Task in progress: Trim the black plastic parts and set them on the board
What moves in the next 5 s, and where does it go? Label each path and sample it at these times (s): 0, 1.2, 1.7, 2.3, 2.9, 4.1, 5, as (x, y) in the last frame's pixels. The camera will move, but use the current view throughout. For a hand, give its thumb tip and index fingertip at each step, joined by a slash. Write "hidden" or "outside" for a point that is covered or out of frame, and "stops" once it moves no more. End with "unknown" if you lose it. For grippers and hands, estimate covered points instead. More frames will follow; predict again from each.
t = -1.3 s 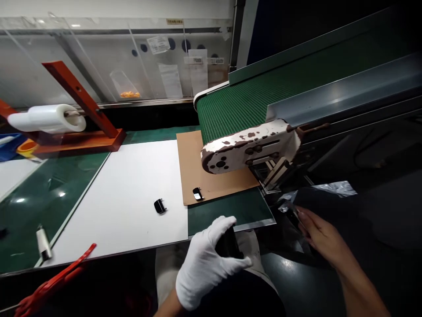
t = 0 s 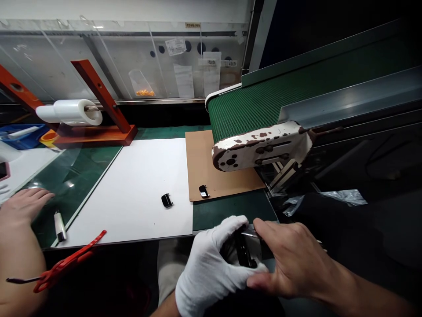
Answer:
glossy black plastic part: (241, 248) (241, 248) (240, 247) (236, 239) (234, 235) (228, 239) (173, 200)
trimming knife with pale handle: (254, 233) (253, 236) (252, 235) (258, 241) (277, 255) (274, 264) (246, 267)
left hand: (264, 272)/(249, 220) (256, 261)/(248, 224) (257, 259)/(247, 230) (255, 254)/(240, 211) (247, 246)/(235, 206) (245, 265)/(231, 206) (179, 206)/(176, 187)
right hand: (248, 286)/(259, 245) (246, 286)/(260, 246) (244, 280)/(260, 248) (245, 273)/(255, 249) (252, 246)/(249, 245) (243, 254)/(242, 259) (251, 242)/(236, 248)

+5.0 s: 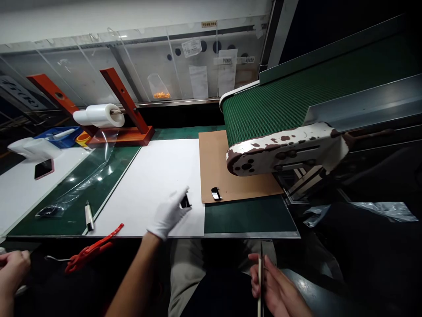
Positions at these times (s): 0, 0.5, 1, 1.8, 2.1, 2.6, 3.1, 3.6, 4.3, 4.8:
glossy black plastic part: (185, 202) (165, 200) stops
glossy black plastic part: (216, 194) (216, 194) (219, 193) (249, 245) (251, 254) (256, 267) (253, 263) (250, 257) (248, 251) (251, 248)
trimming knife with pale handle: (260, 280) (257, 276) (259, 265) (270, 239) (270, 245) (266, 241) (263, 241) (260, 241) (260, 244) (263, 244)
left hand: (191, 207)/(189, 187) (207, 201)/(200, 179) (223, 203)/(214, 177) (267, 274)/(232, 200) (273, 281)/(234, 203) (277, 288)/(240, 206) (274, 283)/(239, 205) (269, 276)/(237, 208) (264, 266)/(236, 208) (272, 271)/(237, 202)
right hand: (266, 254)/(250, 258) (258, 263)/(245, 276) (257, 256)/(244, 266) (274, 240)/(257, 238) outside/(270, 257) (252, 314)/(269, 257) (254, 302)/(268, 253) (252, 293)/(265, 249) (252, 287)/(266, 253) (263, 292)/(267, 261)

